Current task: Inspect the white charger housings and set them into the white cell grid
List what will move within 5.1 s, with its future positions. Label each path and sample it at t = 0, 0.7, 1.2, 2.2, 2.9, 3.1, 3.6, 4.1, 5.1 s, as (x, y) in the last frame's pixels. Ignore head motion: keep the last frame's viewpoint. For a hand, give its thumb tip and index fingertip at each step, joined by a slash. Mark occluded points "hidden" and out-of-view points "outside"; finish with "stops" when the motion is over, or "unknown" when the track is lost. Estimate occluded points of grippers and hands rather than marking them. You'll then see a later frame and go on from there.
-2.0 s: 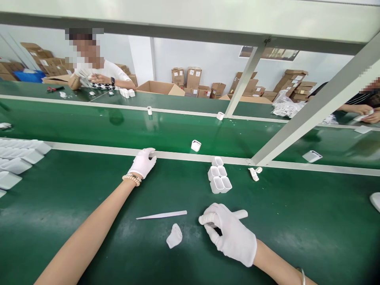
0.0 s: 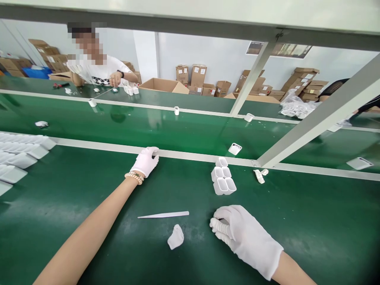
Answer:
white putty roll: (221, 226) (230, 222) (224, 225) (215, 227) (213, 228) (213, 227) (218, 222) (222, 221) (231, 218)
right hand: (216, 225)/(216, 230) (210, 230)/(211, 229) (213, 231)/(215, 230) (214, 223)/(208, 222) (214, 233)/(217, 239) (212, 234)/(209, 228) (209, 236)/(209, 234) unknown

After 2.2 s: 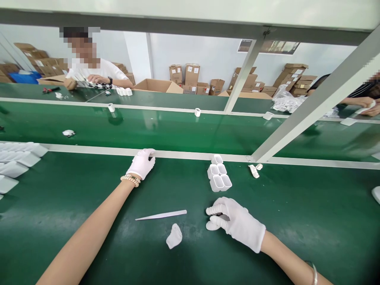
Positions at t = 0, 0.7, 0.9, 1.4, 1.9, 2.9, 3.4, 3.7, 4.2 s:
white putty roll: (214, 224) (212, 225) (212, 224) (217, 219) (220, 218) (230, 214) (218, 219) hidden hidden
right hand: (212, 221)/(207, 220) (213, 230)/(216, 235) (211, 231)/(208, 225) (208, 233)/(209, 231) unknown

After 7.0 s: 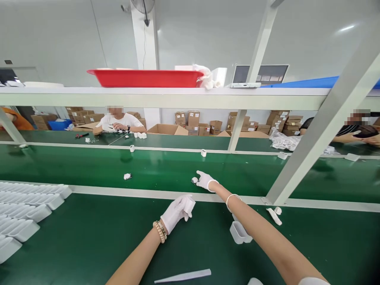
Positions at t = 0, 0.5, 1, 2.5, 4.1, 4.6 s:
white charger housing: (189, 205) (192, 207) (198, 209) (200, 214) (249, 186) (249, 186)
white charger housing: (237, 233) (237, 233) hidden hidden (181, 188) (191, 203)
white charger insert with circuit board: (195, 180) (198, 182) (213, 205) (199, 210) hidden hidden
white charger insert with circuit board: (127, 176) (127, 176) (127, 176) (127, 176) (186, 178) (210, 203)
right hand: (192, 181)/(193, 178) (194, 174)/(193, 173) (210, 220)/(203, 197) (202, 230)/(197, 225) (180, 173)/(182, 172) (211, 214)/(205, 193)

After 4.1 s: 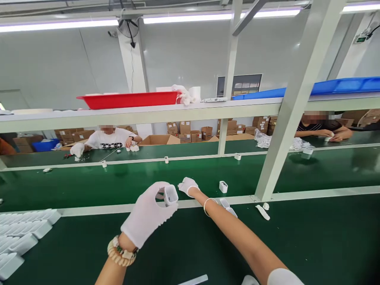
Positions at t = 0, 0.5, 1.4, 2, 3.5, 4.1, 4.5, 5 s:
white putty roll: (250, 281) hidden hidden hidden (228, 284) outside outside outside
white charger housing: (170, 196) (180, 208) (183, 212) (185, 211) (203, 197) stops
white charger insert with circuit board: (180, 187) (198, 206) (195, 213) (191, 211) hidden hidden hidden hidden
left hand: (172, 203)/(172, 193) (170, 216)/(184, 201) (177, 219)/(185, 220) (182, 220)/(188, 205) (155, 205)/(154, 200) (156, 207)/(157, 202) stops
right hand: (174, 182)/(176, 181) (201, 217)/(194, 198) (197, 227)/(188, 207) (192, 232)/(185, 226) (213, 248)/(215, 263) (219, 243)/(230, 273) (221, 254)/outside (223, 248)/(238, 282)

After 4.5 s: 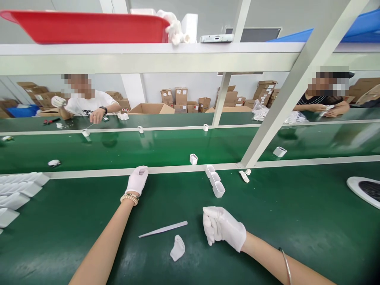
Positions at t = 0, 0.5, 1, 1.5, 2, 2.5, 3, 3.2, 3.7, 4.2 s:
white putty roll: (210, 230) (215, 232) (215, 234) (213, 232) (203, 225) (207, 231) (207, 227) (207, 232) (209, 232) (204, 236)
right hand: (201, 207)/(209, 227) (204, 203)/(212, 225) (195, 222)/(218, 232) (201, 215)/(212, 238) (195, 235)/(187, 219) (195, 238)/(201, 240) (196, 235)/(192, 226) (196, 242)/(201, 241) (195, 236)/(209, 243) (188, 241)/(209, 246)

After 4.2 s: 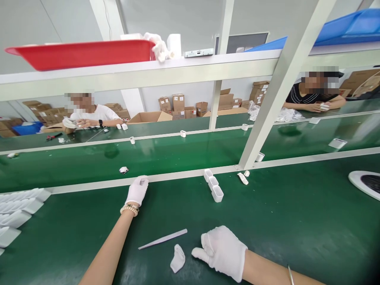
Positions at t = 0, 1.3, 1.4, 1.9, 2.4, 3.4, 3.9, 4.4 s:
white putty roll: (207, 244) (216, 237) hidden hidden hidden hidden hidden hidden
white charger housing: (208, 174) (183, 183) (171, 188) (165, 186) (166, 186) (169, 187) (168, 186) hidden
white charger insert with circuit board: (123, 169) (123, 169) (123, 169) (123, 169) (123, 169) (123, 169) (181, 165) (181, 163)
left hand: (146, 183)/(148, 179) (186, 184)/(181, 187) (172, 184)/(169, 187) (180, 187)/(173, 178) (181, 185)/(177, 178) (179, 194)/(175, 182) (176, 195)/(174, 178) unknown
right hand: (191, 250)/(212, 255) (198, 206)/(208, 226) (196, 218)/(212, 230) unknown

